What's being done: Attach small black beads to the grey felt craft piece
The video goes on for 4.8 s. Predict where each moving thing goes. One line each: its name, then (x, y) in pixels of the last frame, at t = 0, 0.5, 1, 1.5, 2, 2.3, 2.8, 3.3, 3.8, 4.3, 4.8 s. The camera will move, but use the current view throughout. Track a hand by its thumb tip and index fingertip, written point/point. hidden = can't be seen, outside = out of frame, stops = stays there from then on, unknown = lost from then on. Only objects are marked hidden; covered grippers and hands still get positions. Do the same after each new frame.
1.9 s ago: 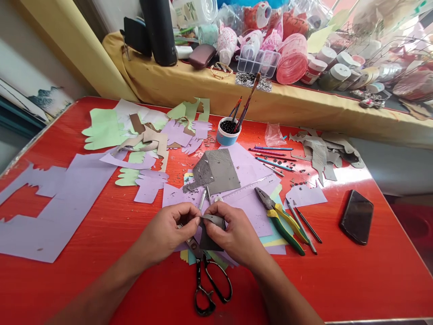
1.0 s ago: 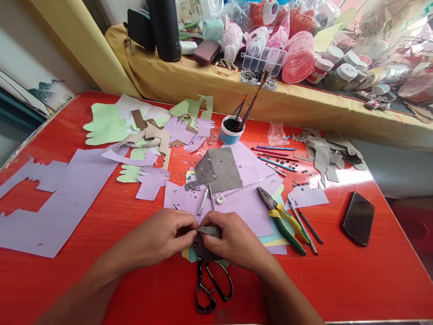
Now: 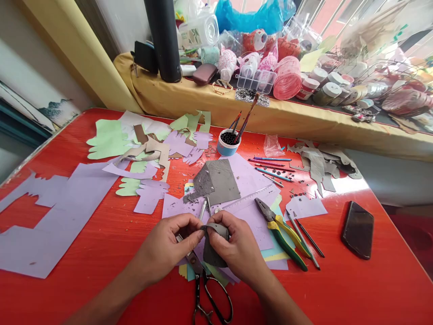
dark grey felt craft piece: (214, 246) (207, 246) (210, 246) (209, 242) (201, 256) (201, 254) (200, 260) (194, 259) (192, 259) (191, 258) (191, 264)
left hand: (205, 231)/(203, 238) (201, 234)/(194, 238) (207, 231)/(203, 235) (205, 227)/(206, 239) (200, 233)/(194, 244) (202, 229)/(198, 241) (199, 237)/(198, 249) (186, 243)/(184, 257) unknown
right hand: (213, 234)/(208, 234) (207, 235)/(203, 236) (211, 229)/(205, 232) (212, 230)/(207, 235) (206, 234)/(203, 240) (210, 233)/(205, 239) (214, 242)/(205, 246) (205, 243)/(198, 249) unknown

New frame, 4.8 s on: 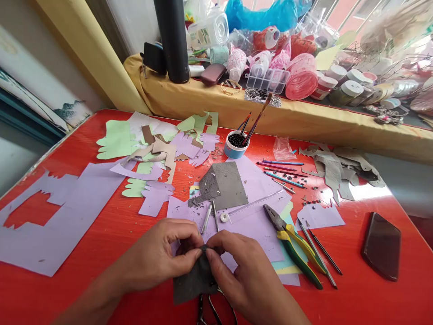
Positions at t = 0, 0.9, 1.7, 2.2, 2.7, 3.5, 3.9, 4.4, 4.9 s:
dark grey felt craft piece: (195, 276) (200, 251) (203, 246) (203, 250) (203, 253) (197, 258) (203, 251) (197, 264) (203, 258)
left hand: (199, 252)/(195, 261) (211, 237)/(207, 237) (212, 234)/(210, 234) (208, 236)/(202, 239) (211, 237)/(207, 242) (209, 238)/(202, 242) (213, 236)/(208, 242) (213, 246)/(204, 247) (217, 242)/(210, 242)
right hand: (211, 252)/(207, 260) (215, 232)/(214, 243) (214, 232)/(217, 242) (210, 233)/(213, 242) (211, 234)/(216, 244) (206, 244)/(210, 245) (211, 241)/(214, 240) (208, 251)/(211, 250) (211, 243)/(216, 242)

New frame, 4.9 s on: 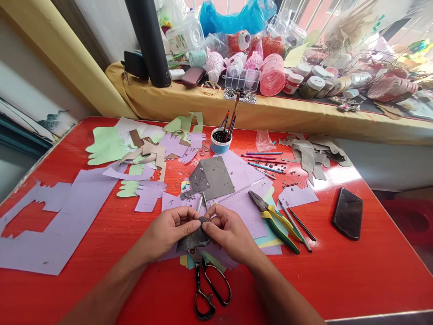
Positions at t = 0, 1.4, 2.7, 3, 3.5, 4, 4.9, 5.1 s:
dark grey felt craft piece: (194, 237) (194, 238) (193, 241) (196, 239) (198, 242) (199, 249) (202, 239) (201, 238)
left hand: (204, 221)/(201, 225) (206, 226)/(200, 227) (201, 218)/(196, 225) (202, 219)/(198, 226) (202, 222)/(202, 227) (201, 230)/(195, 236) (199, 223)/(194, 229) (199, 224)/(192, 229)
right hand: (200, 225)/(205, 224) (204, 225)/(204, 227) (199, 225)/(202, 227) (204, 225)/(203, 225) (207, 228)/(205, 230) (204, 235)/(202, 237) (201, 225)/(203, 227) (200, 224)/(206, 226)

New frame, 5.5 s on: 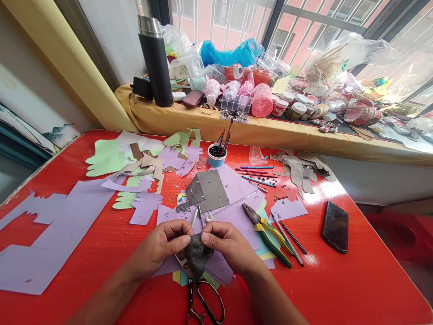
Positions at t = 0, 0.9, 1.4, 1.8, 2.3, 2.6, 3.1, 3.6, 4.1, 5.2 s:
dark grey felt craft piece: (197, 254) (200, 246) (201, 240) (200, 244) (200, 250) (202, 245) (196, 248) (197, 250) (197, 247) (193, 248)
left hand: (193, 236)/(190, 243) (195, 229)/(193, 237) (197, 229)/(194, 236) (198, 230)/(195, 238) (200, 237)/(195, 241) (200, 230)/(199, 236) (197, 235)/(193, 239) (197, 234)/(195, 240) stops
right hand: (199, 236)/(202, 246) (197, 233)/(201, 237) (197, 231)/(200, 232) (197, 232)/(202, 236) (200, 238)/(200, 238) (201, 231)/(204, 232) (198, 233)/(199, 236) stops

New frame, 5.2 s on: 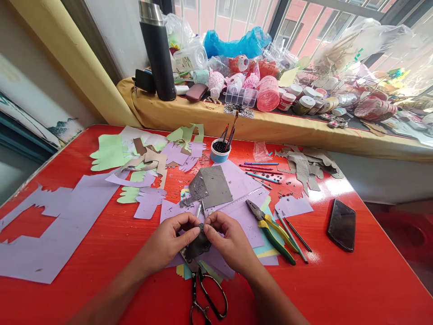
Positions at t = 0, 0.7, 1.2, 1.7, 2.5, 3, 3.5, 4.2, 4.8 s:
dark grey felt craft piece: (196, 243) (189, 249) (191, 246) (192, 244) (190, 240) (193, 240) (192, 241) (191, 247) (190, 249)
left hand: (202, 227)/(199, 233) (201, 237)/(194, 241) (203, 231)/(198, 236) (204, 235)/(199, 238) (199, 226)/(193, 231) (199, 224)/(197, 230) (203, 228)/(197, 235) (202, 235)/(197, 241) (199, 239)/(194, 244)
right hand: (203, 227)/(206, 231) (200, 235)/(201, 241) (203, 232)/(203, 236) (202, 230)/(203, 235) (195, 231)/(202, 236) (197, 231)/(202, 236) (199, 228)/(205, 235) (198, 231)/(204, 238) (196, 235)/(202, 242)

